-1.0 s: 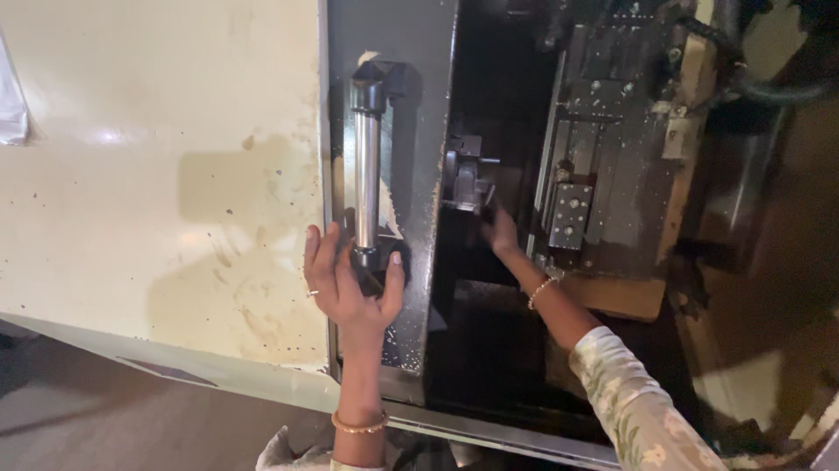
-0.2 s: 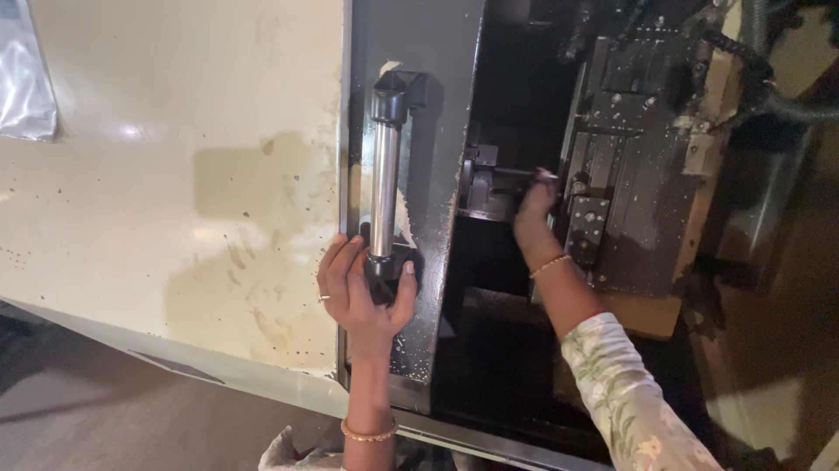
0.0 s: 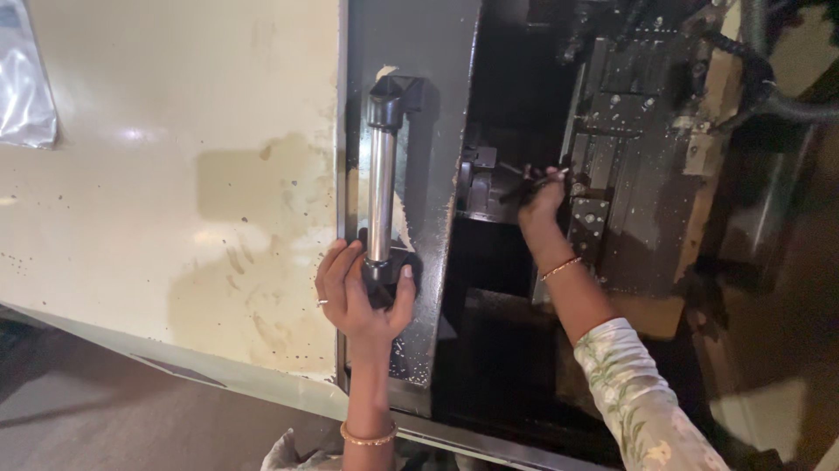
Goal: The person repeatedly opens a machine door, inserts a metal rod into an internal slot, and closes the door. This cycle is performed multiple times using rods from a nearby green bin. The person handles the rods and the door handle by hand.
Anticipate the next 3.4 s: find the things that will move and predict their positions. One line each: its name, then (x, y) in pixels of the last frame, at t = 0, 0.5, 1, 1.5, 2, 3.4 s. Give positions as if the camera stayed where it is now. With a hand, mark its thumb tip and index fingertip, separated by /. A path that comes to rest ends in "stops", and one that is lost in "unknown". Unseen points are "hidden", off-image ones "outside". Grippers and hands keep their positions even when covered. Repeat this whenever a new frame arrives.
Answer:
machined metal rod: (519, 171) (532, 164) (537, 160) (520, 168) (530, 170) outside
metal rod: (522, 191) (514, 170) (513, 150) (509, 152) (514, 155) (515, 189)
left hand: (400, 266)/(365, 254) (407, 263)/(371, 251) (414, 247)/(375, 237) (416, 247)/(381, 237) (421, 253)/(385, 241) (396, 241)/(364, 222)
right hand: (560, 165)/(553, 164) (532, 161)/(524, 164) (517, 157)/(542, 149) (499, 177)/(522, 151) (518, 160)/(532, 152) outside

